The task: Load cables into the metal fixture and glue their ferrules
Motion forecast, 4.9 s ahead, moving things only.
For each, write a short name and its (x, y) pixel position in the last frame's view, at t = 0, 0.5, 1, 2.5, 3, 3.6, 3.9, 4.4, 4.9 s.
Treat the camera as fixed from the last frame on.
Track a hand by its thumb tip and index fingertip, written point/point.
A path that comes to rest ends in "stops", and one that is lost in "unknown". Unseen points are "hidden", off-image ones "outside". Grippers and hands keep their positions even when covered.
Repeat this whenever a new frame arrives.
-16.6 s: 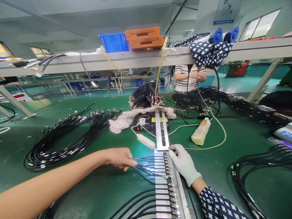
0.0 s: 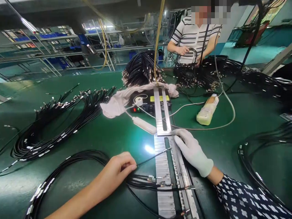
black cable with metal ferrule: (151, 158) (160, 155) (153, 172) (153, 172) (153, 172) (153, 172) (154, 179) (154, 152) (155, 153)
black cable with metal ferrule: hidden hidden hidden (158, 143) (159, 142) (156, 144) (151, 149) stops
left hand: (136, 166)/(134, 173) (165, 155)/(165, 156) (114, 174)/(118, 170) (152, 143)/(158, 144) (154, 141)/(159, 142) (149, 151)/(157, 146) (153, 181)/(153, 181) (147, 154)/(156, 155) (149, 155)/(158, 155)
right hand: (176, 137)/(171, 135) (172, 153)/(171, 153) (179, 172)/(178, 172) (182, 141)/(177, 140) (182, 141)/(177, 140) (174, 144)/(171, 135) (174, 150)/(171, 141) (183, 150)/(182, 140) (182, 151)/(180, 142)

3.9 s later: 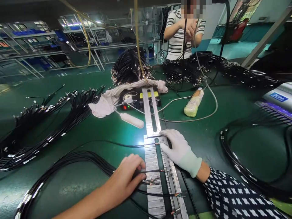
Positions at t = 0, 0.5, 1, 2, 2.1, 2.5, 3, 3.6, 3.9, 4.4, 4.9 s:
black cable with metal ferrule: (147, 172) (146, 147) (147, 148) (143, 149) stops
black cable with metal ferrule: hidden hidden hidden (147, 168) (148, 167) (140, 162) (147, 151) (147, 152) (143, 153) stops
black cable with metal ferrule: hidden hidden hidden hidden hidden hidden hidden hidden (139, 175) (146, 154) (148, 152)
left hand: (144, 173)/(144, 173) (138, 149)/(147, 149) (140, 149)/(149, 149) (147, 168)/(149, 168) (150, 167)/(151, 167) (129, 165)/(133, 160) (140, 153)/(150, 151) (141, 157)/(151, 151) (136, 172)/(140, 168) (138, 158)/(148, 155) (138, 157)/(149, 154)
right hand: (164, 143)/(161, 134) (172, 142)/(170, 133) (171, 142)/(169, 135) (159, 166)/(160, 167) (159, 164)/(160, 165) (163, 158)/(162, 156) (171, 147)/(168, 145) (170, 148)/(167, 146) (172, 154)/(169, 152) stops

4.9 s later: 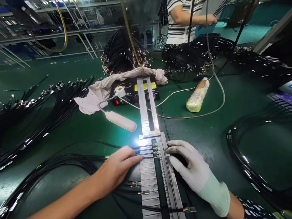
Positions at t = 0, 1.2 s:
black cable with metal ferrule: (142, 158) (137, 162)
left hand: (130, 163)/(144, 158) (118, 173)/(133, 168)

